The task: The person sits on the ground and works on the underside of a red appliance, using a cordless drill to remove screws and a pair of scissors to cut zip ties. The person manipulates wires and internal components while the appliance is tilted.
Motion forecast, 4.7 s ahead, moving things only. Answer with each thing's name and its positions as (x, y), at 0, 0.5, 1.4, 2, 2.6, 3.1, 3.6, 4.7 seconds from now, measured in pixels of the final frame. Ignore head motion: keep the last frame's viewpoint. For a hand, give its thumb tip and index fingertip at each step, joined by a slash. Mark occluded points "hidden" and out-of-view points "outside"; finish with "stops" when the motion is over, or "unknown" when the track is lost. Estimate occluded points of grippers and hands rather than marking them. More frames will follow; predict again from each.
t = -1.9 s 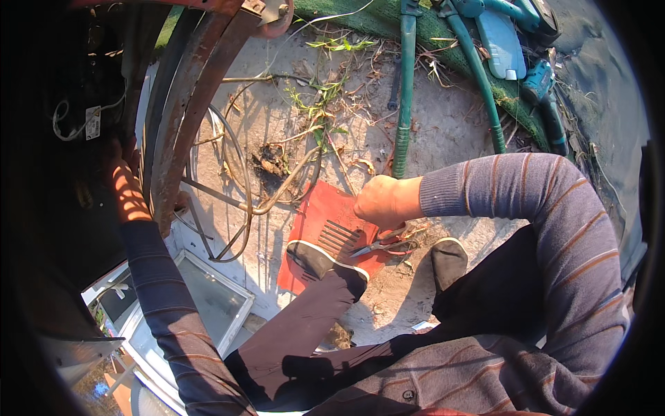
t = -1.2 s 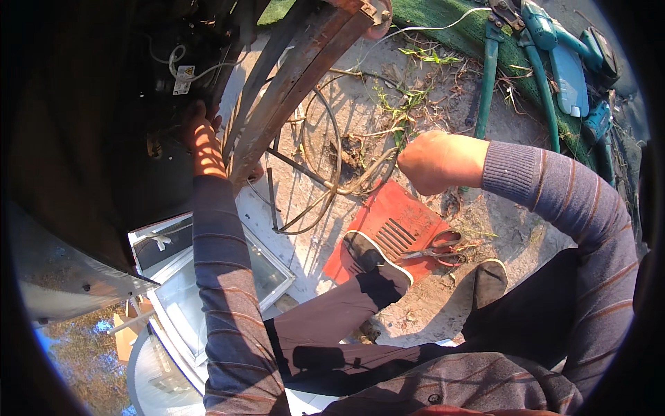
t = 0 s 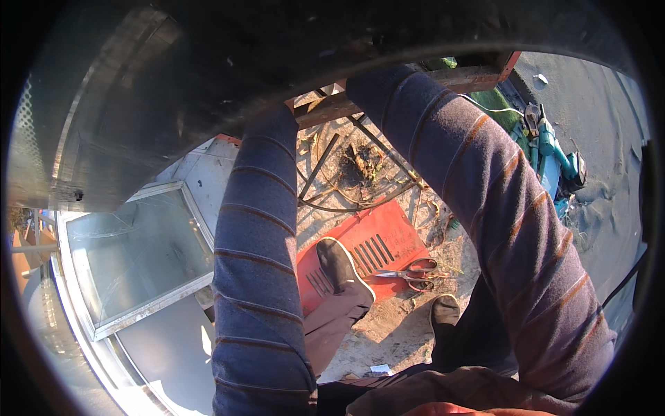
left hand: (281, 39)/(281, 36) (285, 68)/(285, 61) (329, 274)/(330, 273) (308, 173)/(309, 167) (271, 200)/(269, 200) (367, 322)/(368, 316) (324, 344)/(325, 342) (346, 314)/(346, 310)
right hand: (304, 58)/(304, 49) (306, 57)/(309, 45) (317, 17)/(313, 19) outside (323, 0)/(319, 4) (326, 1)/(322, 5) (313, 2)/(310, 7) outside

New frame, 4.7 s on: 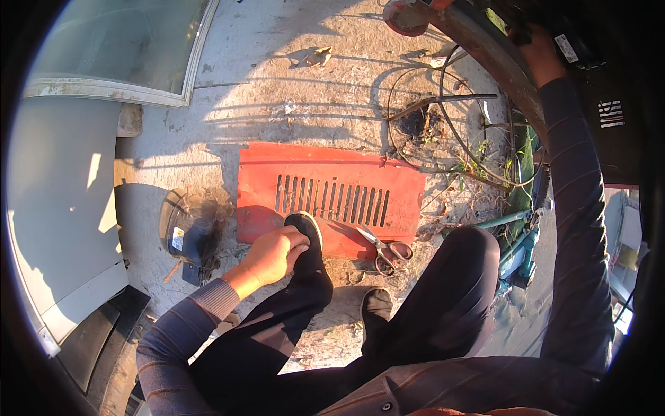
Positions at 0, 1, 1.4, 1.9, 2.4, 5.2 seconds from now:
left hand: (304, 250)/(305, 245) (327, 250)/(328, 245) (323, 246)/(325, 241) (322, 244)/(323, 239) (337, 245)/(339, 241) (235, 203)/(236, 213)
right hand: (530, 8)/(526, 7) (565, 56)/(562, 56) (578, 76)/(575, 76) (586, 98)/(583, 98) (585, 101)/(582, 102) (533, 19)/(530, 21)

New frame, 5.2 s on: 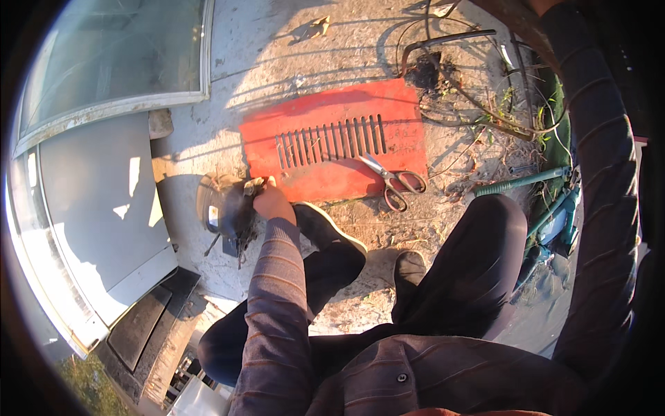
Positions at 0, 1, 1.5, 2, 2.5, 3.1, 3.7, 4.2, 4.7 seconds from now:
left hand: (268, 178)/(272, 187) outside outside outside outside outside outside outside outside

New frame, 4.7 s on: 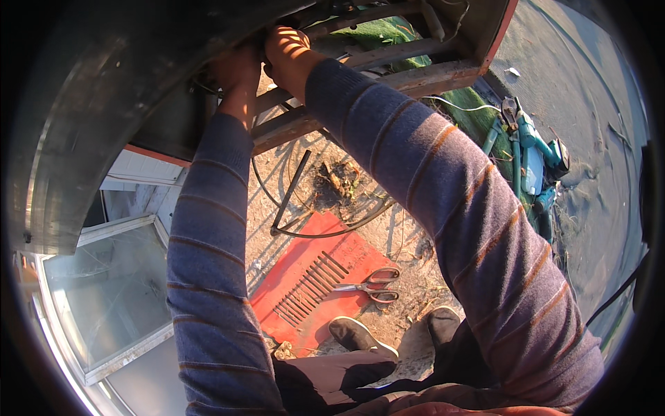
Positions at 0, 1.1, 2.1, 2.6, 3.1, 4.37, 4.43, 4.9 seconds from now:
left hand: (251, 35)/(243, 29) (249, 36)/(241, 31) (240, 38)/(239, 37) (254, 34)/(246, 35) (251, 38)/(243, 33) (254, 34)/(246, 34) (253, 35)/(246, 37) (248, 49)/(242, 46)
right hand: (264, 66)/(275, 57) (269, 71)/(273, 61) (264, 67)/(267, 66) (264, 70)/(265, 69) (263, 69)/(262, 68) (261, 67)/(257, 66) (265, 68)/(262, 68) (252, 67)/(251, 60)

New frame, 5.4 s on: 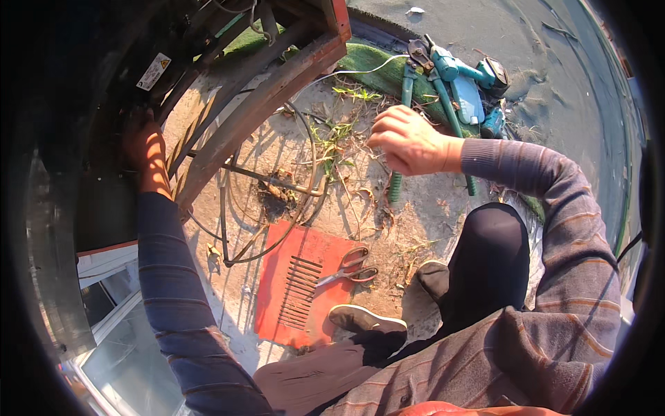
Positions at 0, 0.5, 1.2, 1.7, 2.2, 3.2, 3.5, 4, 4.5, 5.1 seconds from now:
teal cordless impact drill with black battery: (470, 71) (465, 68) (451, 103) (402, 131) (329, 132) (259, 132) (261, 134) (263, 136) (256, 138) (268, 159)
left hand: (148, 110)/(143, 109) (146, 106)/(144, 108) (166, 102)/(157, 103) (166, 96)/(158, 100) (153, 98)/(146, 98) (146, 114)/(139, 115) (145, 112)/(143, 113) (144, 119)/(139, 116) (148, 113)/(143, 113) (147, 113)/(140, 113)
right hand: (391, 147)/(376, 137) (464, 70)/(458, 56) (433, 119)/(444, 102) (396, 144)/(408, 141) (311, 145)/(316, 146) (239, 120)/(234, 122) (235, 121)/(232, 124) (238, 128)/(239, 131) (238, 121)/(241, 125) (238, 143)/(240, 144)

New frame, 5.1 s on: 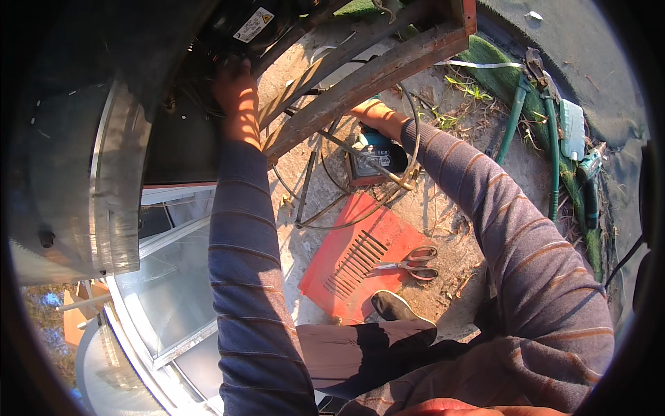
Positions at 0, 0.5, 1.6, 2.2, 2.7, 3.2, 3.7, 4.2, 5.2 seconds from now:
teal cordless impact drill with black battery: (366, 130) (349, 121) (338, 122) (340, 122) (340, 122) (339, 124) (359, 115) stops
left hand: (244, 61)/(237, 59) (245, 59)/(237, 55) (245, 59)/(239, 58) (246, 59)/(243, 60) (251, 62)/(246, 61) (251, 60)/(246, 57) (239, 62)/(236, 61) (308, 15)/(301, 8) (304, 4)/(302, 2)
right hand: (338, 107)/(339, 108) (328, 97)/(329, 105) (320, 97)/(322, 101) (320, 100)/(323, 103) (321, 102)/(323, 103) (323, 103)/(325, 103) (339, 90)/(336, 89) (338, 90)/(337, 91) (341, 97)/(340, 96)

